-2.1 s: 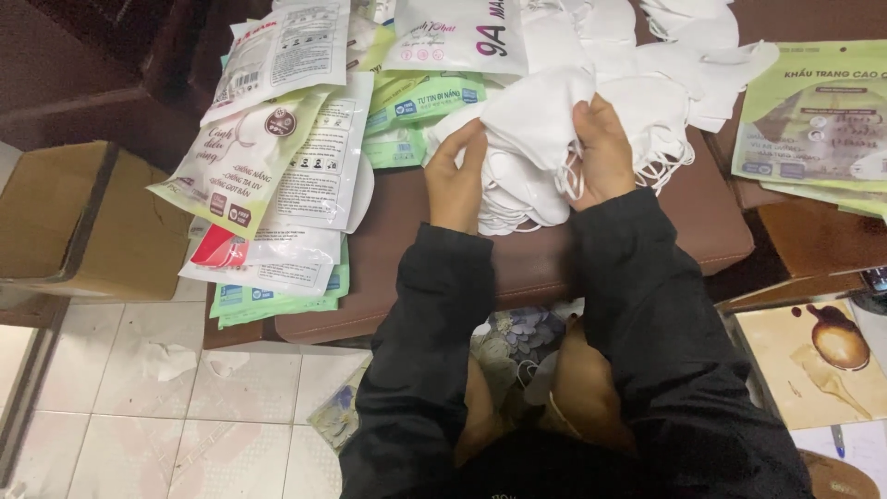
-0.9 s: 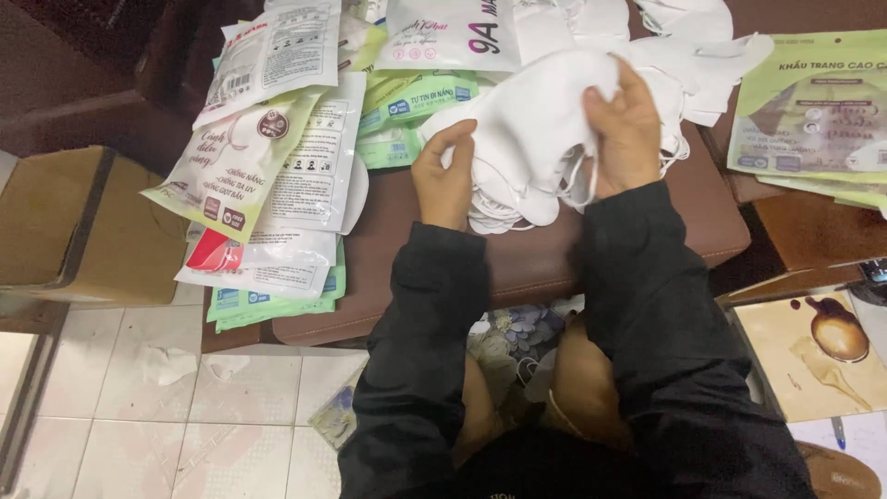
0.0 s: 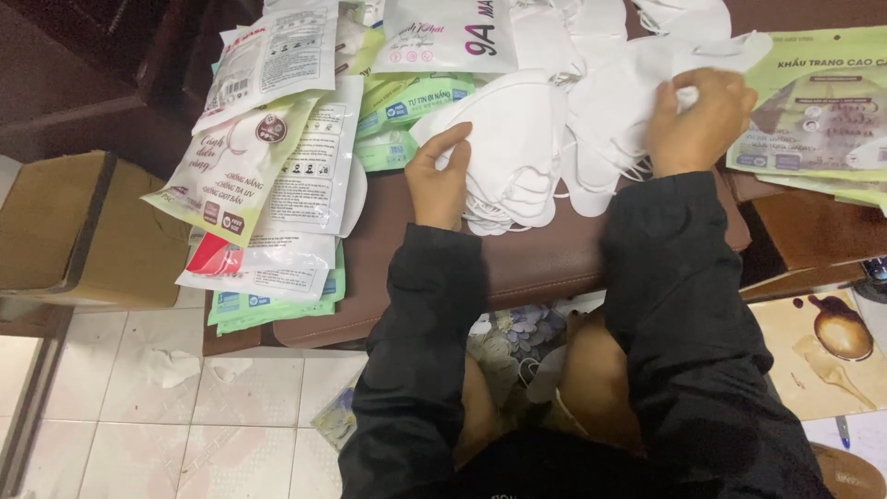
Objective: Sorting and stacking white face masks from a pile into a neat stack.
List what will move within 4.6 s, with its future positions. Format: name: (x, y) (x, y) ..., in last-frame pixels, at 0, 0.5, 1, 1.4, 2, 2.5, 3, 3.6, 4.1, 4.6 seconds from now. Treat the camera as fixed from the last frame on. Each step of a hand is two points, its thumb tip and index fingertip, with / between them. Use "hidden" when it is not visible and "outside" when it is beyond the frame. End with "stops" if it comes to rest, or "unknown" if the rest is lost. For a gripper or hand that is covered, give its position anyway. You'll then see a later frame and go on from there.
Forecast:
stack of white face masks: (502, 152) (503, 163) (507, 156) (506, 153) (500, 155) (497, 150) (498, 163) (492, 152) (501, 155) (483, 144)
white face mask: (626, 94) (525, 111) (516, 119) (516, 118) hidden hidden hidden hidden hidden hidden
white face mask: hidden hidden (619, 105) (610, 86) (504, 118) (502, 114) hidden hidden hidden hidden
white face mask: hidden hidden hidden hidden (615, 113) (642, 65) (496, 113) (489, 113) hidden hidden
white face mask: hidden hidden hidden hidden hidden hidden (608, 125) (659, 71) (509, 136) (482, 123)
white face mask: hidden hidden hidden hidden hidden hidden hidden (591, 164) (591, 164) (603, 128)
left hand: (465, 152)/(468, 132) (481, 139)/(470, 132) (468, 153)/(458, 114) (473, 136)/(470, 124) (467, 148)/(464, 123) (460, 132)/(461, 122) (461, 130)/(441, 104) (449, 133)/(441, 108) (474, 144)/(454, 104) (443, 135)/(436, 115)
right hand: (673, 88)/(677, 90) (574, 108)/(584, 96) (652, 116)/(667, 97) (646, 80)/(670, 51) (625, 120)/(668, 86) (683, 55)/(695, 48) (630, 80)/(644, 65) (697, 50)/(715, 38) (574, 84)/(623, 24) (638, 94)/(649, 83)

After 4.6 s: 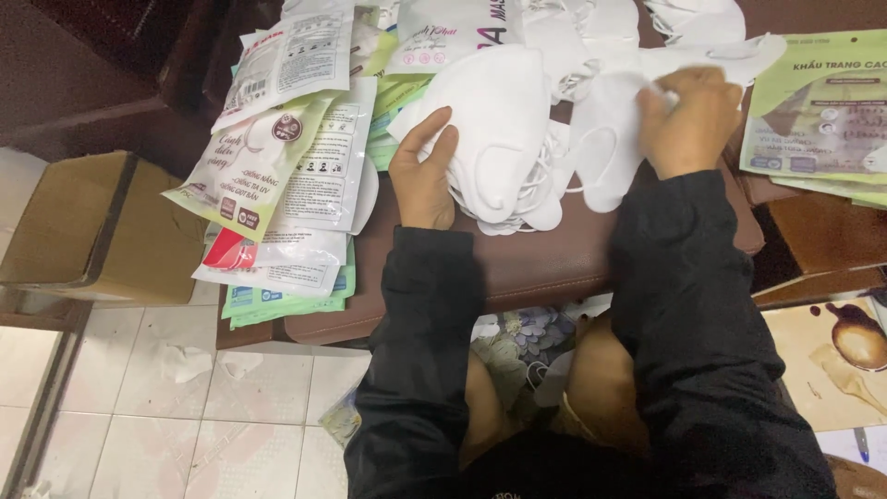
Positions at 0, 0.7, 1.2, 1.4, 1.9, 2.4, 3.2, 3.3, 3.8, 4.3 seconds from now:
stack of white face masks: (492, 146) (488, 140) (453, 120) (461, 131) (499, 171) (497, 143) (505, 141) (505, 141) (503, 137) (498, 127)
bundle of white face masks: (534, 205) (534, 205) (534, 186) (622, 107) (646, 98) stops
white face mask: (613, 132) (490, 121) hidden hidden hidden hidden hidden hidden hidden hidden
left hand: (453, 136)/(447, 117) (453, 137)/(427, 114) (411, 131)/(386, 110) (421, 140)/(398, 114) (461, 157)/(451, 132) (432, 134)/(448, 114) (449, 119)/(449, 84) (460, 121)/(458, 84) (469, 128)/(457, 92) (521, 167)/(445, 78)
right hand: (648, 98)/(659, 87) (560, 106)/(577, 83) (511, 166)/(546, 101) (631, 112)/(687, 50) (513, 176)/(520, 122) (529, 185)/(542, 109) (511, 199)/(532, 106) (508, 191)/(527, 109) (507, 186)/(521, 112) (508, 160)/(511, 119)

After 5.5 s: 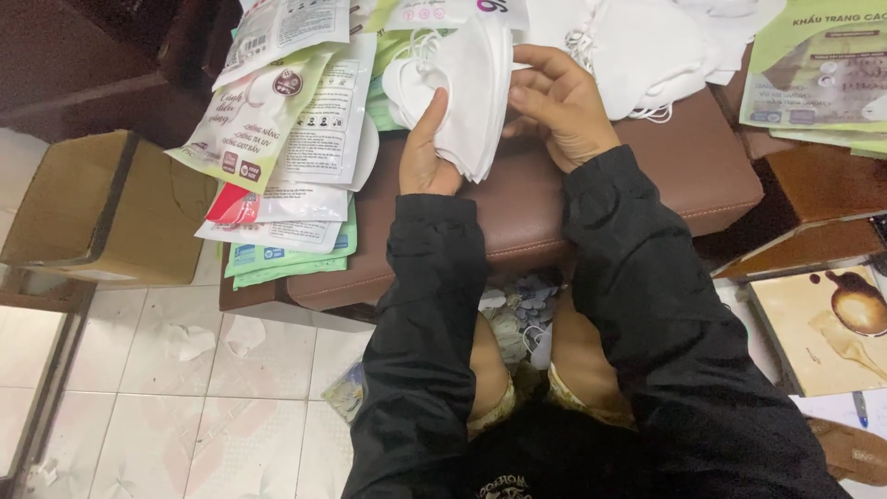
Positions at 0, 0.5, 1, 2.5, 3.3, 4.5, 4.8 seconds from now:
right hand: (513, 96)/(512, 51) (513, 96)/(518, 68) (504, 119)/(513, 35) (510, 91)/(510, 40) (508, 95)/(509, 45) (510, 98)/(503, 57) (504, 108)/(506, 58)

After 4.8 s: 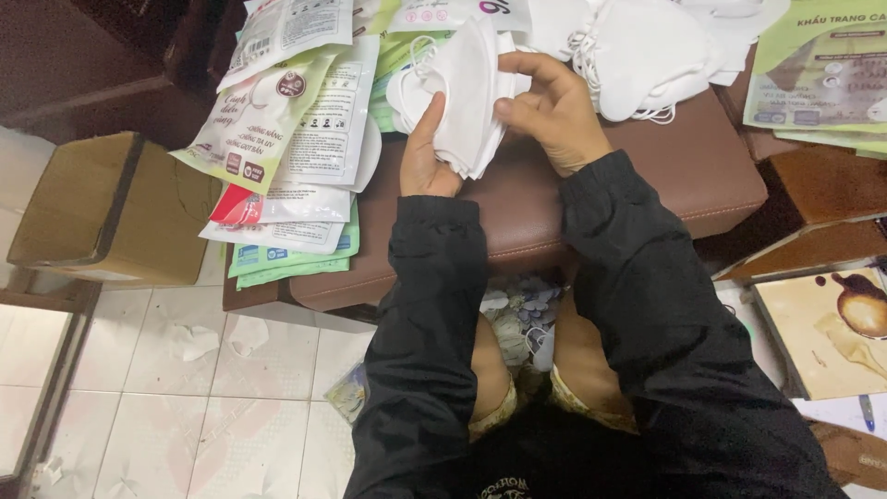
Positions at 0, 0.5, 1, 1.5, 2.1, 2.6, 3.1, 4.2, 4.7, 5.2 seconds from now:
stack of white face masks: (457, 97) (460, 97) (460, 95) (458, 95) (475, 107) (483, 113) (482, 114) (482, 108) (503, 102) (515, 109)
white face mask: hidden hidden hidden hidden (739, 17) (733, 14) (690, 10) (485, 94) hidden hidden
left hand: (438, 102)/(451, 89) (440, 103)/(451, 87) (440, 102)/(449, 88) (447, 102)/(441, 90) (462, 110)/(457, 100) (470, 117)/(467, 107) (470, 118)/(466, 110) (475, 122)/(447, 93) (500, 155)/(473, 94) (497, 148)/(482, 114)
right hand: (504, 113)/(505, 63) (505, 117)/(523, 16) (507, 117)/(503, 58) (542, 76)/(544, 49) (683, 58)/(743, 7) (688, 58)/(706, 28) (689, 26)/(680, 18) (512, 148)/(522, 144) (524, 166)/(547, 65) (518, 147)/(535, 79)

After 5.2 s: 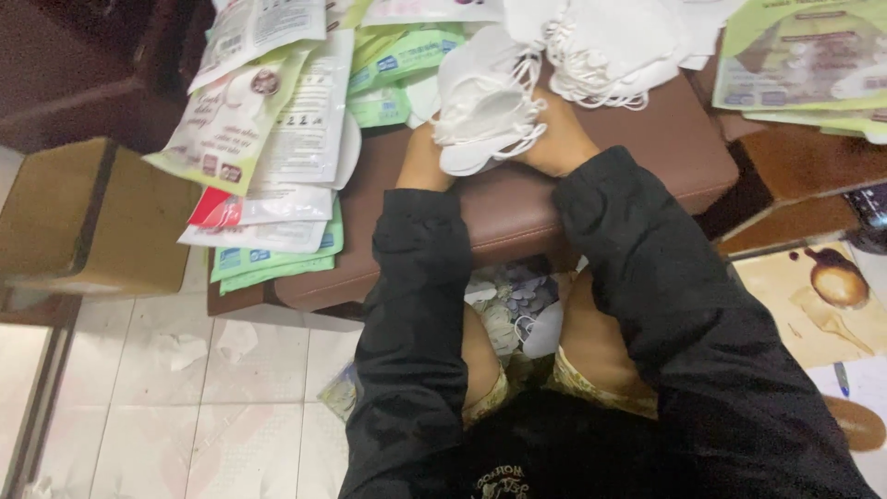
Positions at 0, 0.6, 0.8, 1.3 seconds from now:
stack of white face masks: (488, 103) (434, 83) (429, 80) (403, 87)
green mask packaging bag: (804, 49) (851, 49) (828, 34) outside
left hand: (472, 143)/(455, 109) (445, 125)/(434, 102) (441, 118)/(434, 102) (423, 112)/(417, 105)
right hand: (493, 141)/(505, 72) (688, 95)/(691, 57) (722, 110)/(745, 66) (791, 19)/outside

